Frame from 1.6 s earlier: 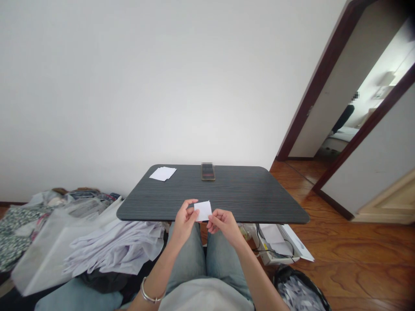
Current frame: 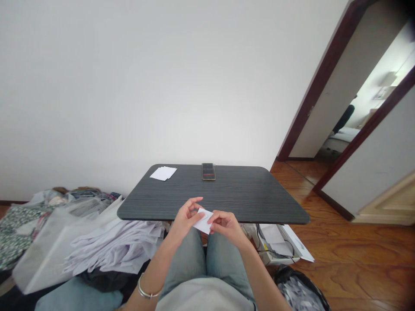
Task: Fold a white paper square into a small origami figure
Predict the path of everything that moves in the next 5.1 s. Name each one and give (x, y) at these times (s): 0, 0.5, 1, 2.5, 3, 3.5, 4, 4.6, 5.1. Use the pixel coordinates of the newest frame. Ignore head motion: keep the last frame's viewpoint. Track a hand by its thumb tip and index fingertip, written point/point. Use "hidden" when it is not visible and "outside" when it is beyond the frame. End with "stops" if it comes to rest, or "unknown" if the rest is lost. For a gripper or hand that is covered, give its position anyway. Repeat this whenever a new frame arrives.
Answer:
folded white paper square: (204, 221) (208, 210) (209, 211) (209, 210) (205, 213) (208, 213) stops
left hand: (205, 213)/(203, 199) (205, 219)/(205, 213) (206, 218)/(205, 214) (205, 216)/(206, 217) (203, 216)/(202, 221) (204, 217)/(202, 221) (204, 217)/(203, 216) (204, 216)/(203, 218) (203, 215)/(200, 216)
right hand: (210, 227)/(210, 225) (212, 218)/(213, 217) (211, 222)/(214, 219) (212, 212)/(213, 218) (209, 212)/(213, 219) (213, 211)/(216, 220) stops

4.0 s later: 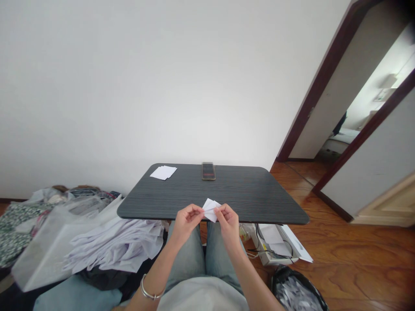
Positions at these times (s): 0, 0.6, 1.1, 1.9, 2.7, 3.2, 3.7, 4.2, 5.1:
right hand: (216, 208)/(218, 216) (216, 208)/(218, 217) (216, 210)/(218, 219) (215, 210)/(216, 220) (216, 211)/(217, 220) (216, 211)/(216, 221) (214, 213)/(213, 222) (216, 212)/(218, 205) (213, 212)/(212, 222)

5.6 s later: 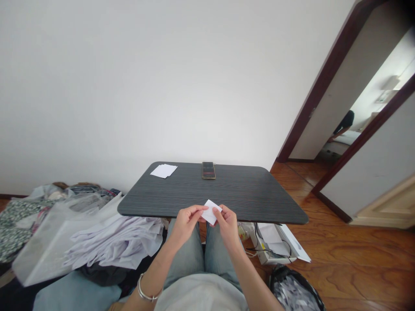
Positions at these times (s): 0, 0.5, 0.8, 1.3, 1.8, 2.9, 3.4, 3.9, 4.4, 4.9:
folded white paper square: (211, 213) (210, 212) (210, 213) (209, 213) (209, 210) (206, 209) (204, 207) (205, 208) stops

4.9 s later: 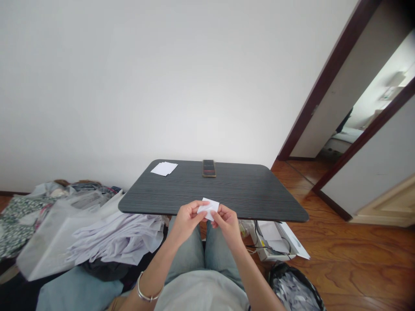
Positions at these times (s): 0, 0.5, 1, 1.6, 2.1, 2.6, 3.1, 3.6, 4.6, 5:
left hand: (210, 212)/(210, 204) (209, 211)/(212, 203) (207, 210)/(212, 206) (210, 214)/(212, 210) (210, 214)/(211, 210) (210, 214)/(209, 210) (207, 214)/(212, 208) (208, 213)/(209, 207) (209, 213)/(208, 213) (208, 210)/(205, 204)

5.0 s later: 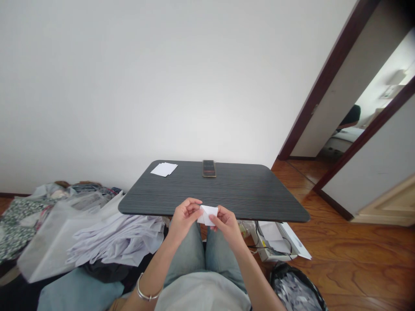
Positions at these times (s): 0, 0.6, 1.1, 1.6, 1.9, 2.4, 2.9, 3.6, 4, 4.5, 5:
left hand: (204, 210)/(202, 204) (207, 209)/(208, 208) (208, 209)/(204, 216) (210, 213)/(207, 207) (209, 216)/(207, 211) (208, 218)/(210, 215) (206, 218)/(209, 215) (206, 219)/(210, 216) (209, 219)/(211, 211) stops
right hand: (209, 215)/(212, 219) (209, 216)/(212, 222) (208, 218)/(212, 224) (211, 213)/(214, 220) (214, 211)/(213, 216) (213, 214)/(211, 216) (211, 216)/(210, 216) (211, 216)/(213, 220) (212, 213)/(213, 219) (217, 208)/(220, 217) (214, 210)/(217, 218)

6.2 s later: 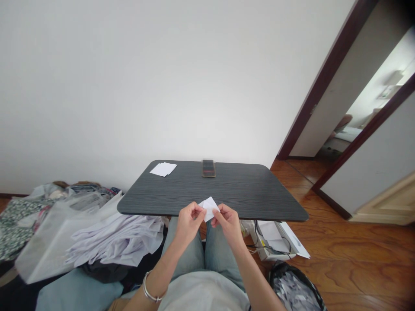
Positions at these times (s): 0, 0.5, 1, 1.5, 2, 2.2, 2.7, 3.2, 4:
left hand: (207, 210)/(203, 216) (206, 211)/(203, 217) (209, 213)/(203, 210) (199, 206)/(198, 207) (201, 209)/(203, 210) (199, 210)/(201, 210) (203, 213)/(204, 214) (204, 209)/(202, 215) (205, 207)/(202, 213)
right hand: (213, 209)/(214, 217) (211, 210)/(213, 219) (213, 208)/(215, 217) (213, 207)/(215, 215) (209, 212)/(209, 210) (208, 212)/(208, 211) (209, 215)/(210, 215) (211, 211)/(212, 214) (216, 209)/(216, 210)

